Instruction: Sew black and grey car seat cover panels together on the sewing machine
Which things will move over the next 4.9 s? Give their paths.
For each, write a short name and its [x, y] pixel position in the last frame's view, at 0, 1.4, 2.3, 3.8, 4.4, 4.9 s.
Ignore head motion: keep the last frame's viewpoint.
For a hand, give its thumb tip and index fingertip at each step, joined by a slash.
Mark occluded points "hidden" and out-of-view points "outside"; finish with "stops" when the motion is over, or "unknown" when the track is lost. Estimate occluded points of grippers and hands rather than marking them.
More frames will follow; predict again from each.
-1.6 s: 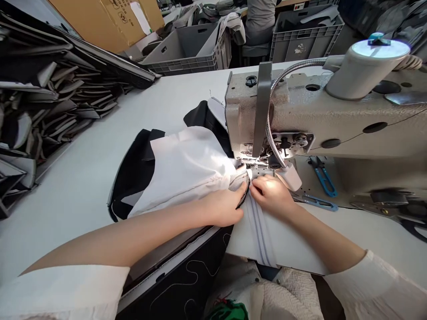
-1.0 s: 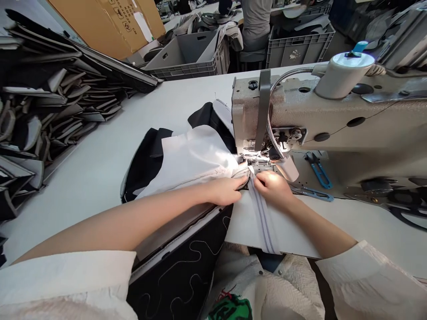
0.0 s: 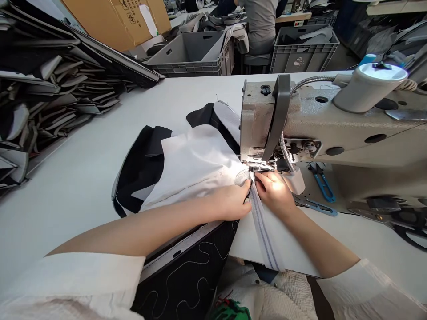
black and grey seat cover with white lining: [193, 181] [195, 184] [195, 183] [197, 191] stops
long white zipper tape: [266, 229] [266, 232] [266, 246] [266, 237] [268, 234] [274, 237]
left hand: [248, 203]/[250, 180] [244, 194]/[250, 181] [236, 197]/[231, 194] [251, 200]/[257, 184] [243, 185]/[250, 176] [240, 190]/[248, 186]
right hand: [258, 181]/[254, 174] [259, 183]/[254, 178] [247, 219]/[244, 224] [258, 186]/[249, 180] [254, 180]/[253, 180] [253, 182]/[249, 182]

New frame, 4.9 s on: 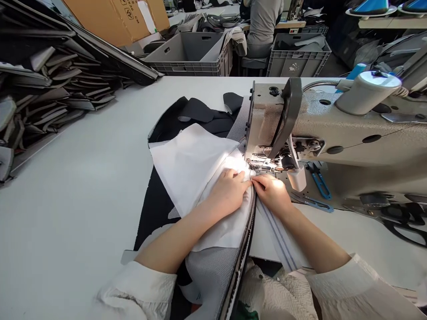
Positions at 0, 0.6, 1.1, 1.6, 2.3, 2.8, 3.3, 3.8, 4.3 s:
black and grey seat cover with white lining: [199, 191] [202, 175] [202, 181] [198, 180] [179, 193] [170, 195] [170, 192] [169, 192] [167, 190]
long white zipper tape: [276, 233] [278, 231] [279, 238] [282, 244] [250, 233] [250, 230] [248, 230] [247, 228] [247, 232]
left hand: [242, 188]/[250, 184] [242, 176]/[250, 174] [240, 178]/[250, 176] [245, 175]/[248, 176] [234, 195]/[232, 195] [223, 175]/[227, 177] stops
right hand: [255, 181]/[251, 180] [257, 180]/[252, 174] [258, 196]/[255, 181] [257, 193]/[254, 182] [306, 213]/[294, 201] [234, 193]/[234, 196] [232, 190]/[234, 196] [227, 187]/[228, 191] [228, 188]/[225, 191]

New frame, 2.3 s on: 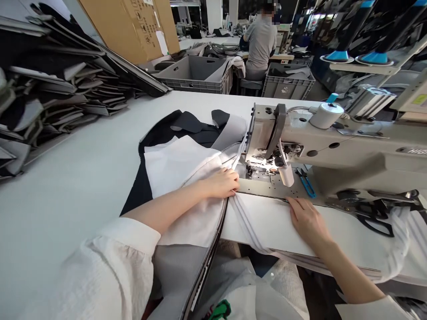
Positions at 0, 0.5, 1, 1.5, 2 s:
black and grey seat cover with white lining: [188, 188] [181, 188] [181, 186] stops
left hand: [235, 192]/[234, 192] [227, 173]/[231, 175] stops
right hand: [295, 208]/[286, 199] [235, 189]/[235, 193] [234, 186]/[235, 192] [230, 184]/[230, 188] [230, 185]/[228, 188]

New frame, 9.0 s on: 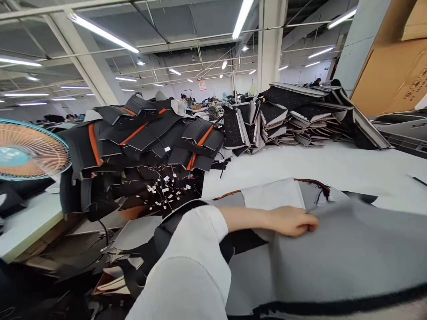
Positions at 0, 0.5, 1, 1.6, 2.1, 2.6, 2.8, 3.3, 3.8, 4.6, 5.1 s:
grey and black seat cover with orange stripe: [314, 249] [322, 276] [347, 279] outside outside outside outside outside outside outside outside
left hand: [299, 232]/[308, 237] outside outside outside outside outside outside outside outside outside outside

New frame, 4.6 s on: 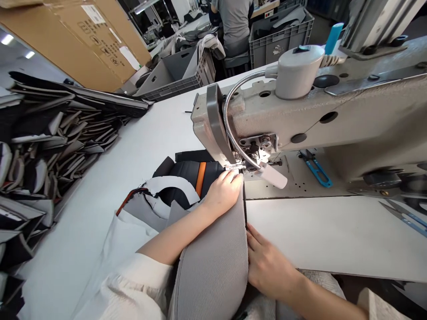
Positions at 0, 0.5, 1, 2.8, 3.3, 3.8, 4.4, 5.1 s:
grey and black seat cover with orange stripe: [199, 231] [198, 222] [198, 226] hidden [197, 218] [192, 236] [201, 223] [196, 233]
short white plastic strip: hidden hidden hidden outside [407, 295] [291, 256] [267, 232] [248, 262]
right hand: [239, 259]/[236, 257] [242, 203]/[242, 203] [251, 179]/[243, 183] outside unknown

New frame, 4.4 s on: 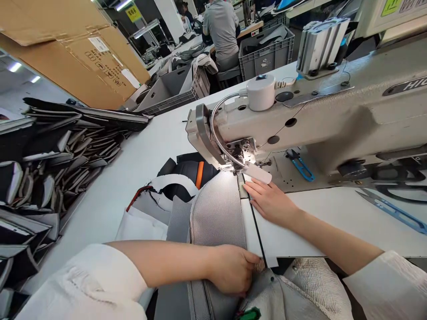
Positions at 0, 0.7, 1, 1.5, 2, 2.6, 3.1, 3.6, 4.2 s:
short white plastic strip: [260, 227] [244, 256] hidden hidden hidden hidden hidden hidden hidden
left hand: [247, 302]/[240, 290] [229, 208]/[237, 196] [230, 192]/[232, 178] [232, 190]/[235, 177] [233, 190]/[235, 178] [233, 190]/[234, 178] [232, 190]/[235, 178] [233, 187]/[235, 177] [221, 196]/[230, 187]
right hand: [252, 200]/[243, 189] [237, 225]/[234, 206] [238, 228]/[237, 207] [239, 232]/[237, 207] [240, 232]/[237, 209] [240, 232]/[237, 209] [240, 231]/[238, 207] [248, 216]/[249, 215] [230, 268]/[226, 263]

